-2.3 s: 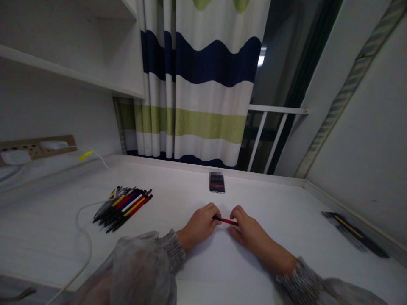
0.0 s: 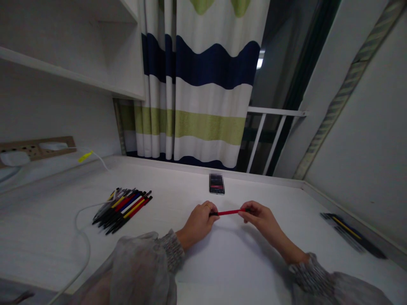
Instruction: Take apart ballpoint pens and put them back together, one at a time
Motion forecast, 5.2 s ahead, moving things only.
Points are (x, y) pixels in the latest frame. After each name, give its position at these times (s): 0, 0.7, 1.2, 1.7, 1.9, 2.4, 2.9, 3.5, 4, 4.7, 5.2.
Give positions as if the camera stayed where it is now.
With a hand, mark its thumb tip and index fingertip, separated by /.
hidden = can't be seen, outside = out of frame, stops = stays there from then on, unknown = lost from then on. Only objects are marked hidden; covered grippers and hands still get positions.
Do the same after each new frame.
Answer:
red ballpoint pen with black grip: (228, 213) (260, 216) (272, 217) (272, 217) (271, 217) (253, 214) (247, 213) (243, 213) (254, 209) (240, 202) (225, 201)
left hand: (217, 217)/(218, 215) (218, 214)/(218, 209) (214, 219)/(204, 206) (212, 224)/(206, 208) (213, 225)/(206, 209) (226, 219)/(228, 220) (228, 227)/(227, 228) (226, 229)/(222, 229) (210, 213)/(208, 202) (210, 219)/(204, 210) (211, 219)/(204, 210)
right hand: (238, 212)/(240, 211) (263, 194)/(262, 197) (281, 193)/(277, 196) (282, 194)/(276, 196) (282, 194)/(276, 195) (266, 199)/(268, 207) (241, 209)/(238, 217) (228, 215)/(229, 215) (247, 199)/(238, 207) (222, 203)/(229, 207) (214, 202)/(216, 209)

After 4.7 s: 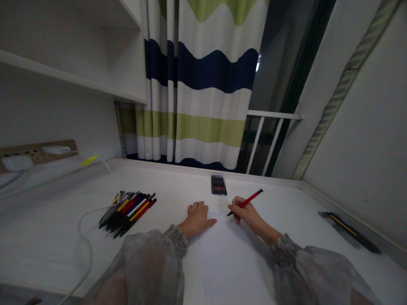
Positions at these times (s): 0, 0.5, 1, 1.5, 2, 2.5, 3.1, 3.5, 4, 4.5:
red ballpoint pen with black grip: (245, 202) (229, 202) (231, 207) (223, 214) (233, 201) (230, 202) (229, 203) (239, 200) (268, 209) (281, 211)
left hand: (216, 220)/(209, 211) (216, 221)/(208, 211) (220, 216)/(214, 199) (231, 228)/(229, 213) (214, 212)/(211, 204) (218, 228)/(211, 210) (218, 228)/(212, 210) (217, 229)/(211, 210) (215, 227)/(211, 210) (214, 226)/(210, 210)
right hand: (227, 204)/(234, 208) (218, 204)/(220, 210) (219, 199)/(220, 206) (218, 203)/(221, 205) (220, 199)/(223, 206) (217, 202)/(221, 209) (217, 203)/(222, 210) (232, 189)/(225, 197) (258, 196)/(259, 184) (273, 197)/(273, 190)

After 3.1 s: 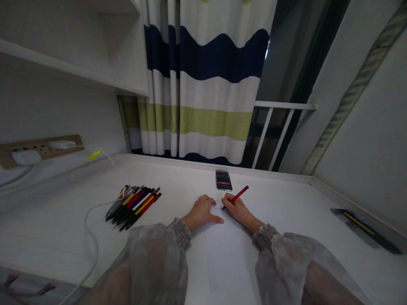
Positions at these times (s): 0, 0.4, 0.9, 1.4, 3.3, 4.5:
red ballpoint pen with black grip: (235, 198) (247, 195) (282, 205) (297, 207) (345, 217) (358, 228)
red ballpoint pen barrel: (148, 206) (148, 206) (148, 206) (148, 206) (148, 206) (167, 207)
left hand: (224, 223)/(217, 205) (222, 224)/(216, 205) (221, 222)/(216, 205) (219, 221)/(215, 204) (219, 213)/(216, 203) (184, 192)/(187, 189)
right hand: (222, 198)/(227, 205) (238, 184)/(230, 192) (266, 192)/(267, 179) (282, 192)/(282, 185) (336, 210)/(333, 217) (287, 199)/(285, 202)

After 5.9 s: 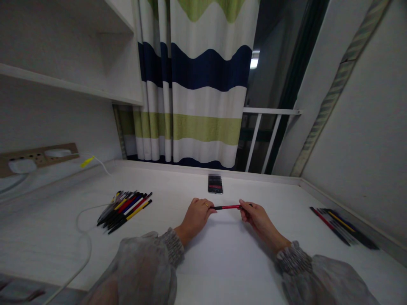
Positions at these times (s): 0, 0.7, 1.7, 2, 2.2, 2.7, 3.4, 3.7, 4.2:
red ballpoint pen barrel: (230, 207) (230, 209) (230, 209) (231, 208) (231, 210) (244, 204) (253, 207) stops
black pen grip and tip section: (214, 208) (213, 208) (212, 209) (213, 208) (213, 209) (212, 207) (211, 210) (211, 208) (212, 218)
thin ink refill: hidden hidden hidden hidden hidden (224, 206) (223, 213) (223, 212) (225, 216)
left hand: (216, 209)/(214, 210) (211, 207)/(212, 212) (211, 206)/(211, 212) (211, 207)/(212, 212) (211, 207)/(211, 212) (209, 206)/(209, 211) (210, 211)/(210, 211) (212, 209)/(212, 208) (212, 221)/(214, 217)
right hand: (239, 200)/(241, 211) (238, 209)/(241, 211) (240, 202)/(238, 207) (238, 210)/(240, 207) (238, 203)/(239, 212) (250, 200)/(252, 204) (257, 199)/(258, 204) (258, 200)/(259, 204) (256, 200)/(257, 202)

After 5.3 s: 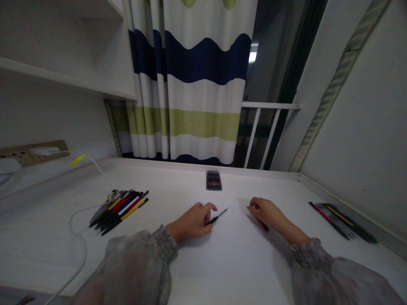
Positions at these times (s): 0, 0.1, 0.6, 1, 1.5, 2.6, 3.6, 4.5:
thin ink refill: (223, 213) (223, 213) (224, 212) (236, 206) (227, 222) stops
left hand: (209, 226)/(214, 220) (209, 226)/(215, 220) (209, 225)/(218, 212) (210, 224)/(215, 216) (212, 218)/(215, 213) (216, 218)/(213, 211) (213, 227)/(221, 216) (207, 210)/(207, 211)
right hand: (249, 207)/(249, 209) (241, 209)/(236, 206) (234, 208)/(229, 209) (244, 209)/(241, 211) (230, 221)/(226, 212) (241, 212)/(238, 213) (259, 206)/(259, 209) (262, 211)/(264, 209)

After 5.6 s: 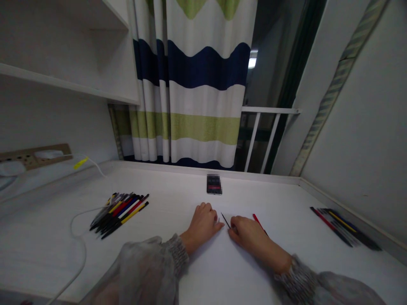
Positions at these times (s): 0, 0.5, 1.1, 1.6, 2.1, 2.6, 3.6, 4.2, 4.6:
black pen grip and tip section: (214, 229) (214, 229) (214, 229) (214, 229) (214, 229) (214, 229) (207, 200) (214, 205) (220, 219)
thin ink refill: (228, 224) (230, 222) (221, 220) (224, 220) (223, 219) (225, 214) (220, 216) (225, 214) (228, 218)
small pen spring: (219, 218) (216, 212) (213, 206) (216, 208) (219, 211) (219, 202) hidden hidden hidden
left hand: (224, 225)/(218, 223) (217, 216)/(219, 218) (213, 199)/(211, 202) (214, 201)/(212, 203) (218, 205)/(219, 207) (221, 213)/(215, 216) (208, 195)/(208, 201) (215, 202)/(214, 206) (221, 224)/(219, 219)
right hand: (231, 229)/(231, 229) (237, 226)/(235, 227) (228, 228)/(225, 229) (229, 228)/(227, 229) (227, 225)/(223, 226) (228, 222)/(227, 225) (228, 227)/(224, 227) (229, 219)/(224, 219) (232, 217)/(228, 220)

